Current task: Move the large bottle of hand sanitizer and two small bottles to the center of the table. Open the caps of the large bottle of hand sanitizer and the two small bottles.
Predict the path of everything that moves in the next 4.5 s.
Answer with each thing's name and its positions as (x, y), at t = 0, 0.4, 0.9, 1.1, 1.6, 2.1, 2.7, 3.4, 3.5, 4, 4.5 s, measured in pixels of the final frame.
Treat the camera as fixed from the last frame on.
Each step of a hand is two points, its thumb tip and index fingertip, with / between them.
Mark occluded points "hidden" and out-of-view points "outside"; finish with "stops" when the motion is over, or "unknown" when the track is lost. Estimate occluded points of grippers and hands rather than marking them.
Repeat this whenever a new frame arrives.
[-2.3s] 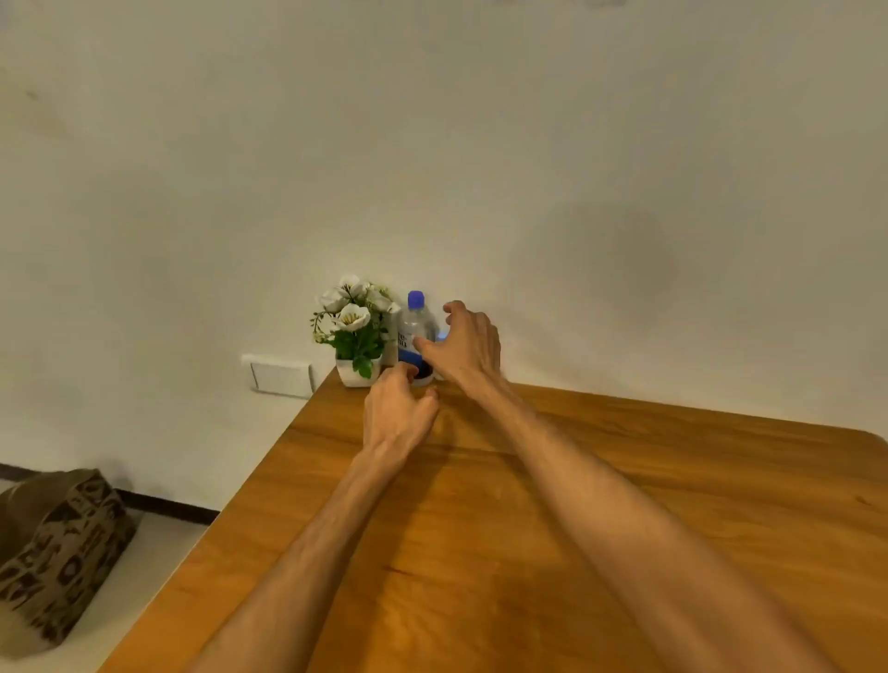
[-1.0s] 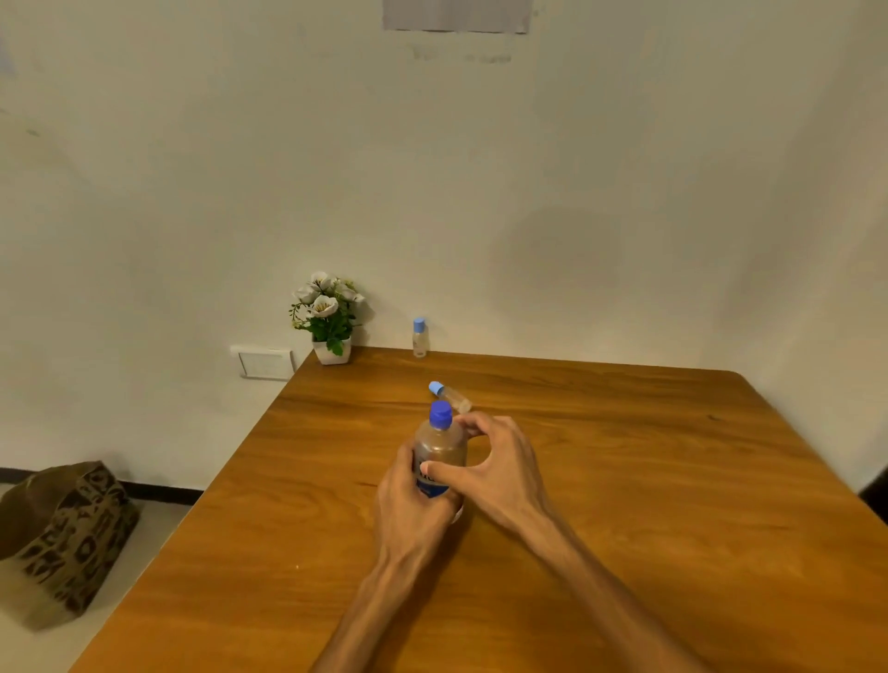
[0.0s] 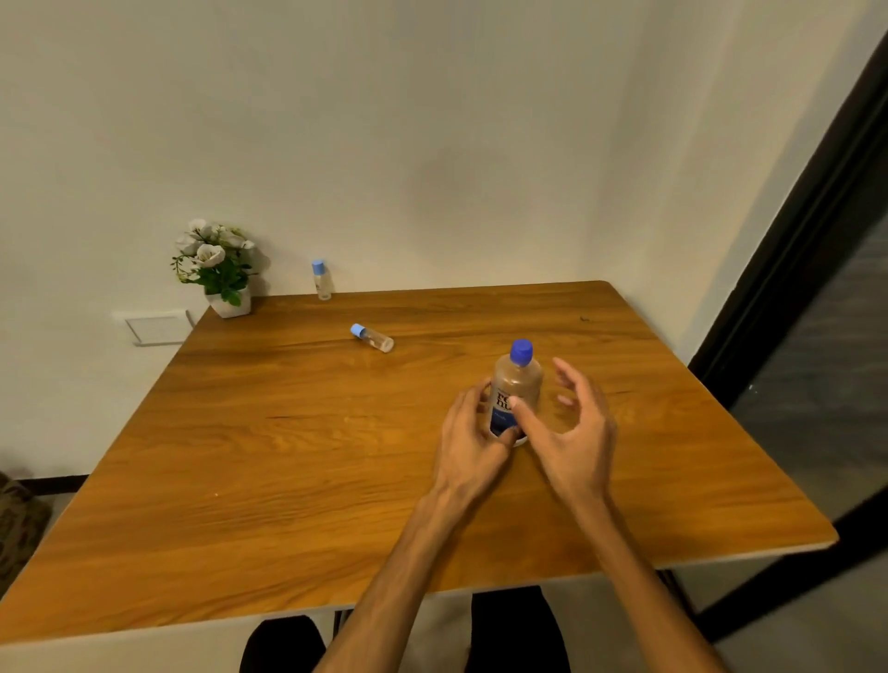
large clear hand sanitizer bottle: (515, 398) (515, 397) (515, 397) (515, 397) (515, 397) (515, 397) (516, 409) (567, 432) (565, 429) (591, 420) (579, 433)
dark blue bottle cap: (522, 351) (521, 351) (521, 351) (521, 351) (521, 351) (521, 351) (521, 358) (574, 382) (571, 376) (589, 368) (517, 428)
small clear bottle: (379, 341) (379, 341) (377, 332) (376, 333) (402, 414) (424, 441) (428, 441) stops
small clear bottle: (323, 286) (323, 286) (324, 278) (324, 281) (353, 416) (367, 446) stops
small light blue cap: (358, 330) (358, 330) (370, 320) (367, 320) (400, 391) (422, 414) stops
small light blue cap: (318, 268) (318, 268) (319, 266) (319, 268) (347, 392) (362, 419) stops
left hand: (510, 430)/(487, 381) (368, 376)/(369, 361) (339, 276)/(311, 270) (327, 272)/(317, 276) (366, 407)/(354, 401) (384, 444)/(354, 412) (528, 363)/(534, 333) (591, 366)/(566, 372) (588, 360)/(566, 368) (606, 343)/(578, 358) (537, 431)/(519, 420)
right hand: (520, 402)/(554, 367) (387, 362)/(388, 343) (372, 333)/(380, 332) (366, 337)/(373, 335) (389, 421)/(402, 397) (403, 455)/(428, 415) (501, 403)/(532, 354) (543, 434)/(575, 387) (538, 432)/(570, 392) (555, 420)/(604, 415) (544, 453)/(617, 415)

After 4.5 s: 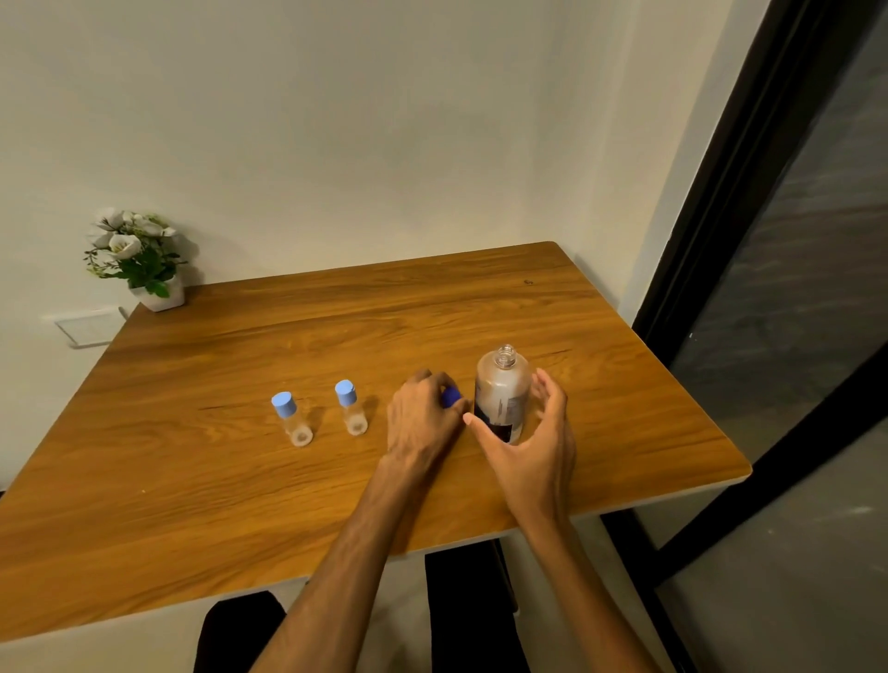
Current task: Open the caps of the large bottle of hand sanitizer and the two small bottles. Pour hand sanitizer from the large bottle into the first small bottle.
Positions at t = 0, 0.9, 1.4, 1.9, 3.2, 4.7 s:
small clear bottle: (354, 418) (380, 428) (394, 434) (399, 435) (389, 441) (400, 431)
small clear bottle: (297, 429) (297, 429) (297, 429) (297, 429) (301, 458) (291, 457)
small light blue cap: (346, 391) (361, 401) (385, 410) (369, 428) (356, 434) hidden
small light blue cap: (283, 404) (283, 404) (283, 404) (283, 404) (278, 436) (234, 470)
left hand: (469, 397)/(453, 387) (365, 394)/(348, 403) (396, 413)/(384, 407) (379, 430)/(367, 413) (296, 440)/(300, 412) (415, 432)/(391, 413)
right hand: (467, 418)/(538, 374) (367, 442)/(366, 418) (384, 444)/(397, 426) (381, 455)/(412, 412) (295, 454)/(299, 436) (460, 402)/(508, 353)

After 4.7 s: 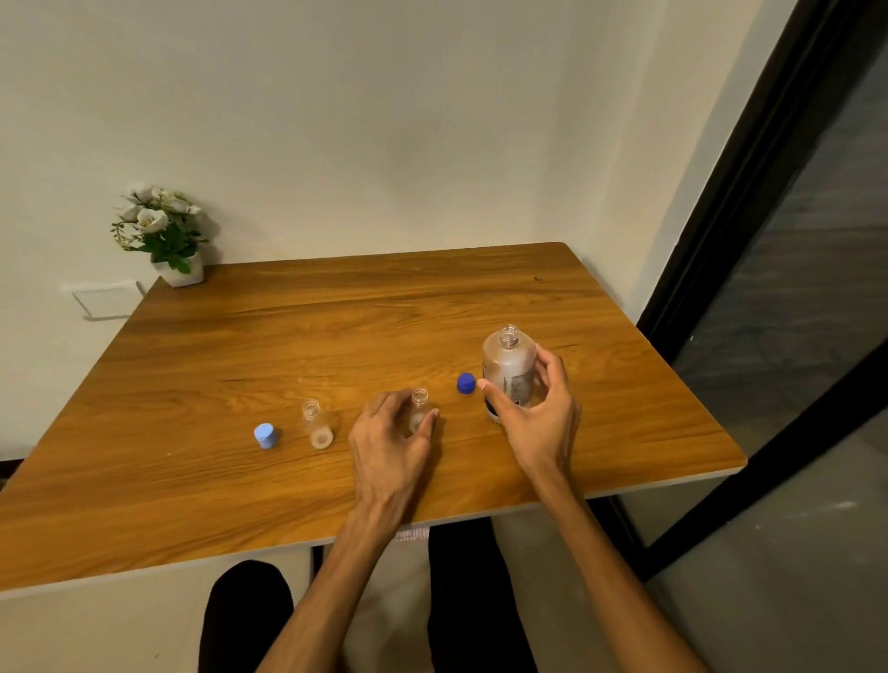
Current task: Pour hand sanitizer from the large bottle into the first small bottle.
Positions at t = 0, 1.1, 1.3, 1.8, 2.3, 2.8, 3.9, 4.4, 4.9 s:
large clear hand sanitizer bottle: (508, 373) (466, 289) (465, 288) (468, 283) (465, 280) (464, 276) (465, 270) stops
small clear bottle: (419, 409) (397, 353) (394, 354) (393, 357) (391, 357) (389, 357) (387, 362) stops
left hand: (434, 411)/(412, 393) (418, 358)/(391, 328) (417, 358)/(389, 329) (416, 360)/(388, 333) (414, 360)/(386, 332) (411, 361)/(383, 333) (410, 366)/(382, 340) stops
right hand: (480, 384)/(527, 340) (476, 316)/(470, 246) (476, 312)/(468, 242) (481, 309)/(469, 240) (481, 306)/(464, 239) (480, 300)/(460, 234) (484, 293)/(461, 229) stops

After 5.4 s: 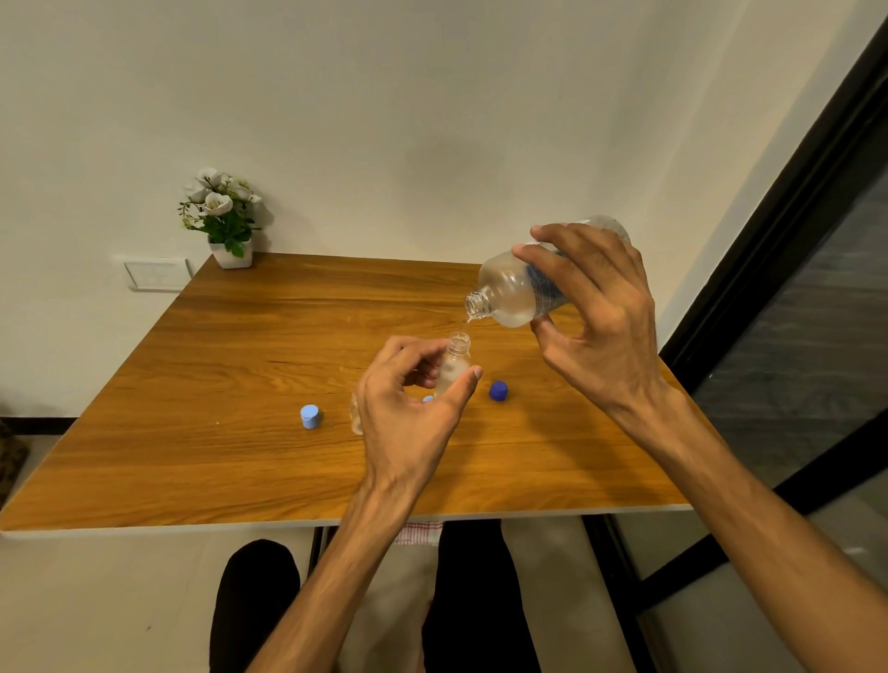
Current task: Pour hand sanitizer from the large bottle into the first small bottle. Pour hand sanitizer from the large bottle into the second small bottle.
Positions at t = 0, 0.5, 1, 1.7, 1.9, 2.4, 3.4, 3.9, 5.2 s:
large clear hand sanitizer bottle: (534, 282) (534, 280) (533, 281) (529, 297) (529, 301) (535, 308) (572, 387) (530, 376) (470, 317)
small clear bottle: (454, 362) (455, 361) (454, 362) (455, 364) (456, 365) (462, 367) (480, 383) (478, 391) (478, 391)
small clear bottle: (357, 416) (357, 416) (357, 416) (357, 416) (357, 416) (357, 416) (357, 416) (357, 416) (397, 373)
left hand: (475, 367)/(450, 345) (474, 368)/(450, 345) (473, 369)/(449, 344) (476, 371)/(452, 345) (476, 370)/(452, 344) (484, 375)/(461, 348) (494, 390)/(480, 372) (400, 405)/(389, 388) (414, 380)/(386, 363)
right hand: (545, 303)/(537, 242) (545, 300)/(536, 241) (547, 299)/(536, 240) (541, 318)/(531, 260) (540, 322)/(531, 266) (542, 331)/(538, 276) (544, 405)/(587, 357) (503, 396)/(543, 346) (478, 346)/(478, 279)

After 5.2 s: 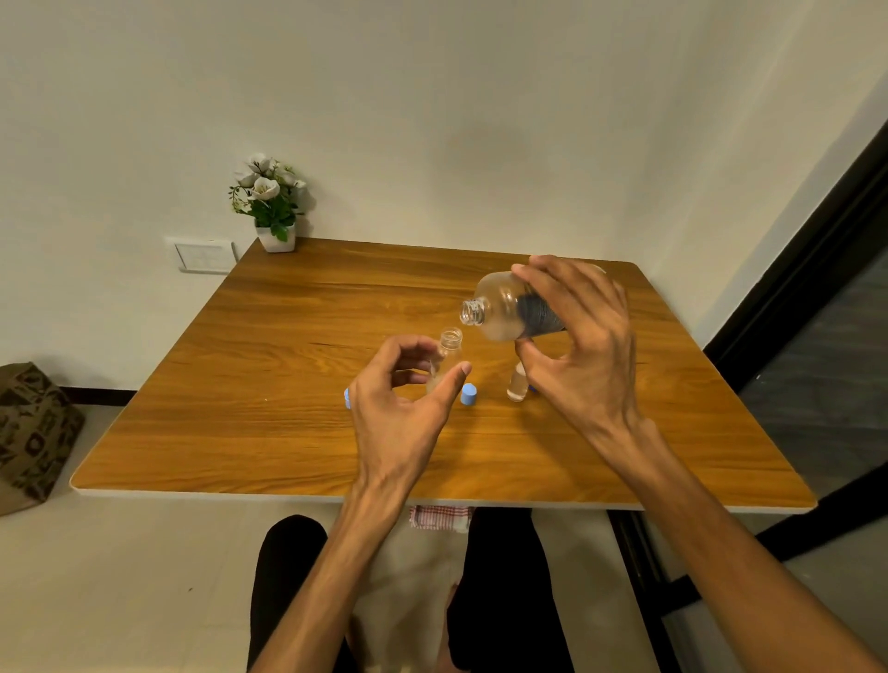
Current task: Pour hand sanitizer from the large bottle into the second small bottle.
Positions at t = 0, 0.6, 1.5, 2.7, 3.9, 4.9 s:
large clear hand sanitizer bottle: (520, 305) (524, 297) (520, 294) (522, 290) (523, 282) (524, 279)
right hand: (527, 334)/(532, 266) (530, 323)/(529, 259) (532, 321)/(521, 260) (533, 315)/(519, 255) (534, 308)/(518, 248) (536, 303)/(516, 246)

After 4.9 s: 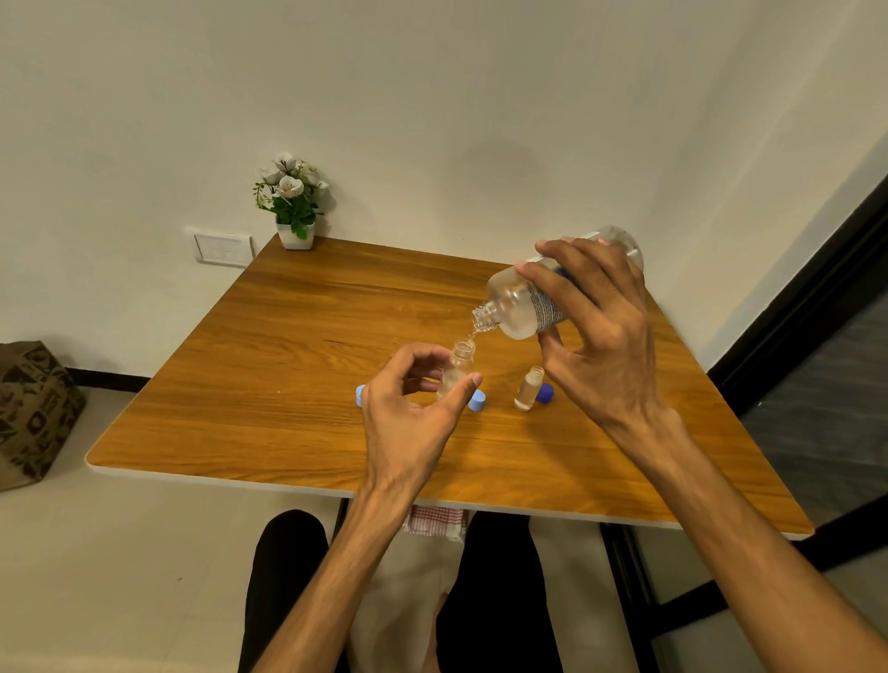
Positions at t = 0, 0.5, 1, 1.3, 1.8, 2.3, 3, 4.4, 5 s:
large clear hand sanitizer bottle: (545, 290) (544, 289) (542, 290) (541, 291) (534, 296) (532, 296) (528, 294) (558, 372) (612, 407)
small clear bottle: (457, 369) (457, 369) (457, 368) (458, 368) (456, 369) (456, 369) (454, 370) (456, 380) (440, 389)
left hand: (475, 377)/(448, 359) (476, 376)/(449, 358) (475, 375)/(448, 359) (476, 374)/(449, 356) (474, 375)/(450, 356) (473, 377)/(446, 359) (472, 375)/(447, 359) (472, 387)/(450, 372) (451, 397)/(436, 382)
right hand: (555, 314)/(541, 258) (554, 313)/(538, 260) (551, 313)/(536, 260) (550, 316)/(533, 263) (546, 318)/(525, 268) (542, 317)/(525, 268) (539, 316)/(520, 267) (527, 391)/(577, 338) (585, 409)/(635, 383)

